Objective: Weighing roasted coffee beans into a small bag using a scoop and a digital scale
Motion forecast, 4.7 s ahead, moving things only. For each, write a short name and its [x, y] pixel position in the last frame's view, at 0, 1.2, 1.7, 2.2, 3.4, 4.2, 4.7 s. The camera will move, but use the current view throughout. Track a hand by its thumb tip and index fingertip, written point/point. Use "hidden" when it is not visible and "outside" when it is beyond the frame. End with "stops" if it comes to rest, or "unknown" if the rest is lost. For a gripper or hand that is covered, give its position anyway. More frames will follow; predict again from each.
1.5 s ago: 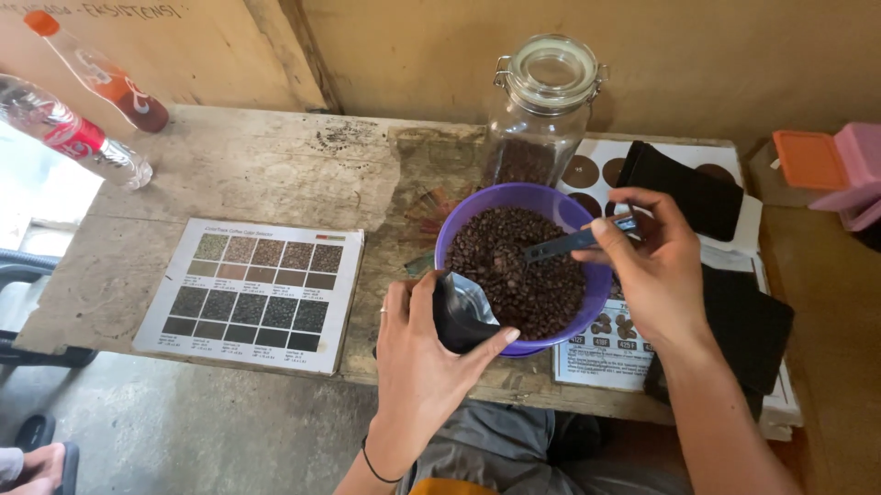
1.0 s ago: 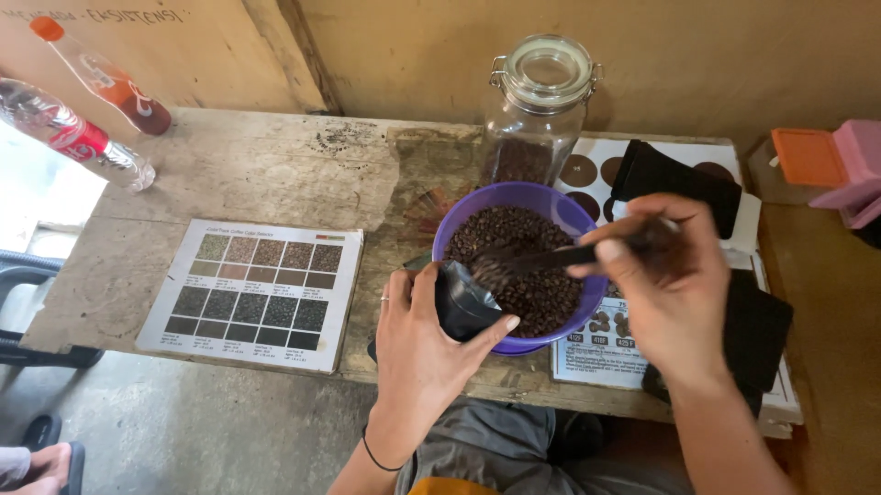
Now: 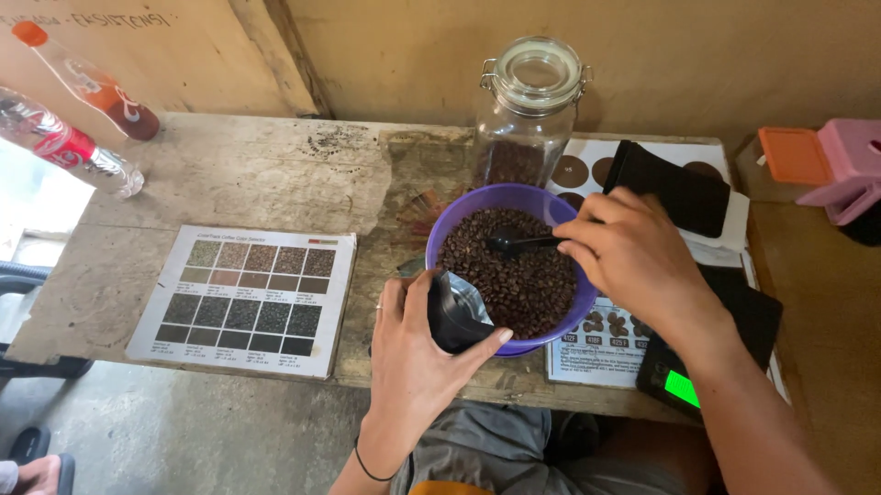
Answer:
small black foil-lined pouch: [456, 313] [452, 318] [457, 317] [455, 312] [463, 298] [464, 303] [474, 297]
black coffee scoop with tamper end: [544, 243] [550, 232] [548, 256] [561, 257] [539, 274] [550, 261] [560, 269]
left hand: [505, 333]/[437, 275] [499, 340]/[433, 271] [504, 340]/[436, 270] [501, 334]/[434, 270] [513, 315]/[447, 267] [511, 325]/[443, 268] [521, 317]/[447, 261]
right hand: [561, 250]/[557, 235] [586, 246]/[569, 233] [590, 262]/[554, 246] [579, 268]/[567, 246] [576, 285]/[569, 270] [569, 261]/[558, 255] [583, 280]/[567, 264]

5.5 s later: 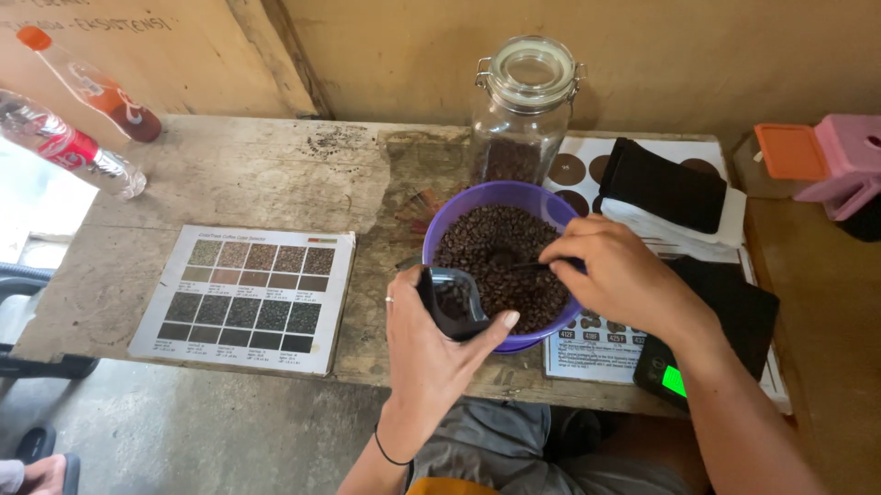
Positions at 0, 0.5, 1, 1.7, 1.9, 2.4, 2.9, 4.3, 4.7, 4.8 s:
small black foil-lined pouch: [453, 304] [501, 326] [614, 335] [754, 323] [763, 314] [778, 310] [793, 300] [773, 300] [768, 300] [765, 296]
left hand: [511, 317]/[429, 273] [565, 340]/[475, 288] [704, 402]/[602, 295] [732, 310]/[757, 302] [730, 305]/[734, 304] [750, 294]/[763, 299] [749, 290]/[754, 289] [728, 286]/[738, 286] [715, 286]/[737, 280] [680, 273]/[704, 264]
right hand: [554, 264]/[541, 260] [561, 282]/[557, 282] [658, 364]/[672, 371] [793, 336]/[798, 334] [815, 339]/[821, 344] [815, 334]/[826, 332] [816, 331]/[831, 328] [799, 328]/[804, 328] [801, 339]/[805, 323] [832, 334]/[836, 326]

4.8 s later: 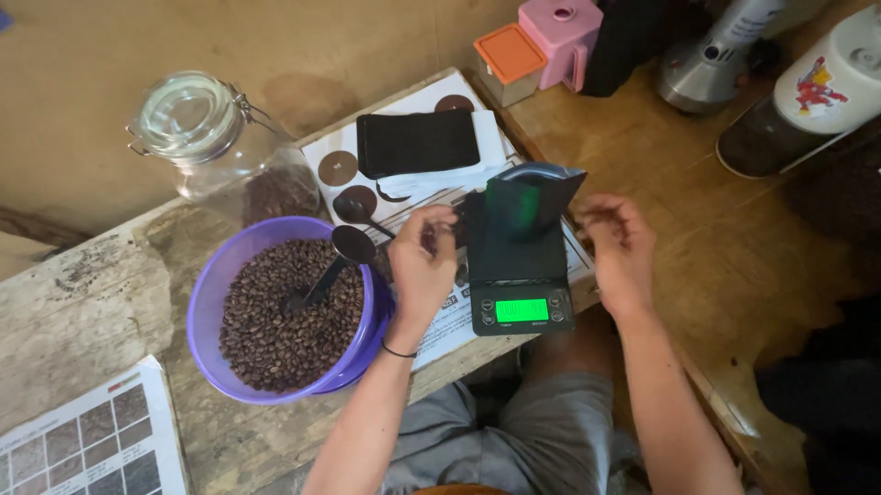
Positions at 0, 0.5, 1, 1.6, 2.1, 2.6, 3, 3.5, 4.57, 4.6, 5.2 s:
small black foil-lined pouch: [529, 205] [529, 205] [529, 205] [474, 268] [314, 427] [239, 423] [239, 404] [221, 395] [259, 397] [262, 395] [448, 256]
black coffee scoop with tamper end: [328, 276] [328, 276] [328, 276] [328, 276] [328, 276] [313, 275] [319, 267] [268, 346] [315, 285] [312, 286] [326, 277]
left hand: [443, 230]/[453, 213] [434, 231]/[437, 214] [469, 231]/[458, 189] [536, 288]/[438, 219] [351, 448]/[285, 405] [263, 430]/[164, 395] [268, 412]/[140, 376] [243, 393]/[139, 374] [303, 386]/[209, 361] [306, 383]/[210, 360] [411, 297]/[375, 241]
right hand: [587, 210]/[586, 201] [605, 216]/[604, 222] [590, 211]/[595, 197] [503, 277]/[510, 292] [297, 307]/[283, 284] [335, 264]/[303, 276] [304, 285]/[283, 272] [214, 383]/[187, 390] [279, 303]/[267, 294] [282, 307]/[269, 300] [490, 249]/[495, 264]

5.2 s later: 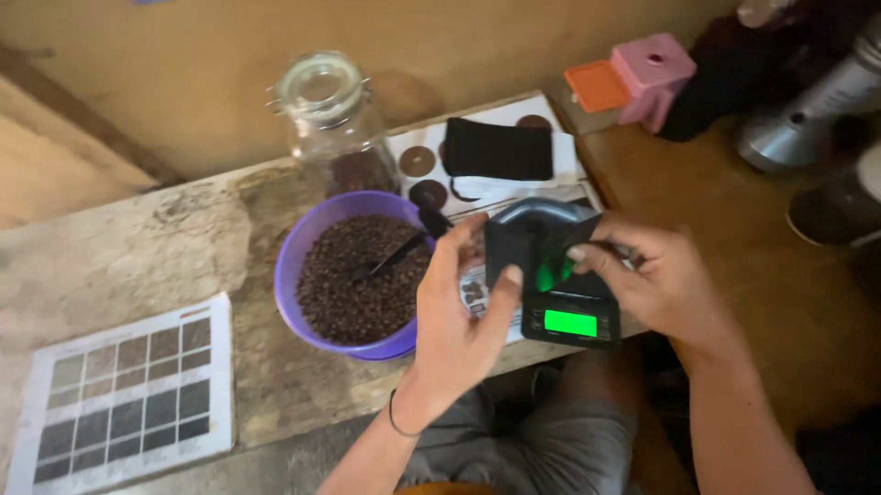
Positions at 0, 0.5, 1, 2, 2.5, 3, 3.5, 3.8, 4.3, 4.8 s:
small black foil-lined pouch: [537, 247] [602, 222] [603, 226] [603, 226] [561, 226] [432, 255] [427, 253] [427, 249] [454, 245] [560, 225]
left hand: [510, 270]/[486, 218] [558, 227]/[556, 224] [518, 234]/[526, 226] [541, 237]/[551, 204] [575, 289]/[526, 215] [489, 326]/[430, 268] [490, 329]/[437, 270] [496, 326]/[442, 269] [483, 320]/[428, 273] [550, 292]/[491, 219]
right hand: [574, 250]/[575, 264] [633, 235]/[634, 236] [663, 230]/[665, 229] [659, 244]/[665, 225] [603, 207]/[595, 203] [436, 243]/[429, 233] [435, 237]/[424, 231] [434, 237]/[421, 226] [471, 226]/[460, 217] [588, 217]/[582, 215]

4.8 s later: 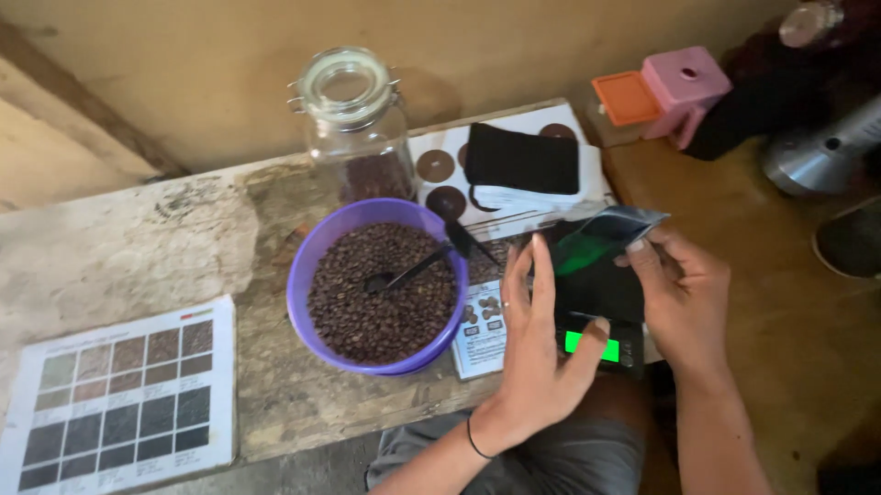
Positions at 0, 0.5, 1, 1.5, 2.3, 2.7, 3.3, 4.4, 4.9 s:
small black foil-lined pouch: [599, 245] [651, 238] [642, 242] [642, 242] [642, 242] [642, 242] [703, 233] [738, 235] [716, 237]
left hand: [597, 323]/[537, 240] [602, 283]/[613, 211] [555, 247]/[561, 215] [526, 244]/[533, 240] [523, 241]/[530, 237] [567, 260]/[564, 225] [730, 231]/[723, 216] [746, 184]/[731, 199] [701, 184]/[692, 196]
right hand: [633, 240]/[626, 236] [690, 247]/[687, 238] [699, 252]/[694, 250] [701, 254]/[681, 271] [700, 259]/[684, 277] [682, 257]/[670, 273] [724, 229]/[737, 242] [799, 212]/[808, 225] [778, 205]/[789, 217]

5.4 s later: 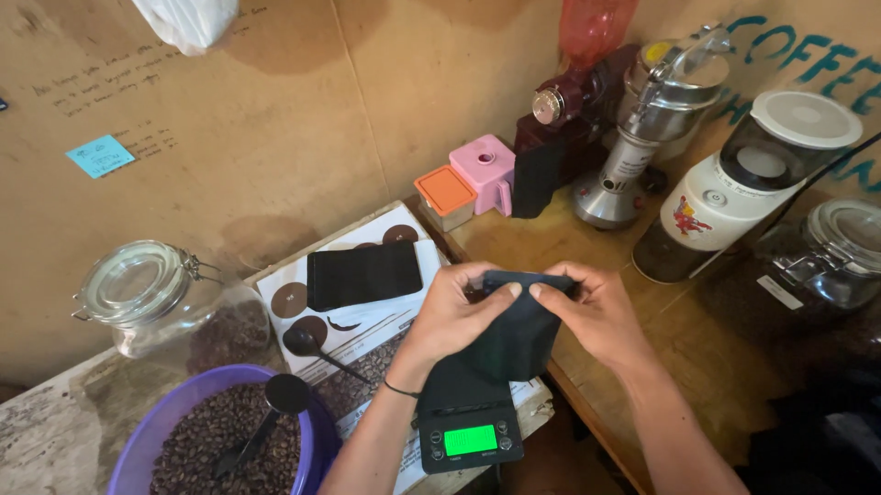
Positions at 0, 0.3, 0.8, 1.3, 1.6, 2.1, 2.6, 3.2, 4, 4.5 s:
small black foil-lined pouch: [519, 323] [520, 327] [522, 308] [539, 289] [550, 265] [558, 213] [555, 191] [553, 183] stops
left hand: [517, 289]/[515, 295] [519, 294]/[519, 298] [490, 278]/[485, 286] [506, 287]/[500, 282] [522, 266]/[516, 262] [535, 218]/[531, 215] [534, 201]/[533, 193] [523, 170]/[516, 169] [531, 183]/[529, 178] [532, 182]/[530, 178]
right hand: [526, 288]/[533, 292] [529, 300]/[533, 299] [562, 287]/[567, 288] [578, 268]/[578, 268] [584, 249]/[592, 237] [539, 257]/[567, 242] [533, 217]/[568, 211] [526, 217]/[566, 204] [530, 213]/[565, 203] [530, 213]/[560, 212]

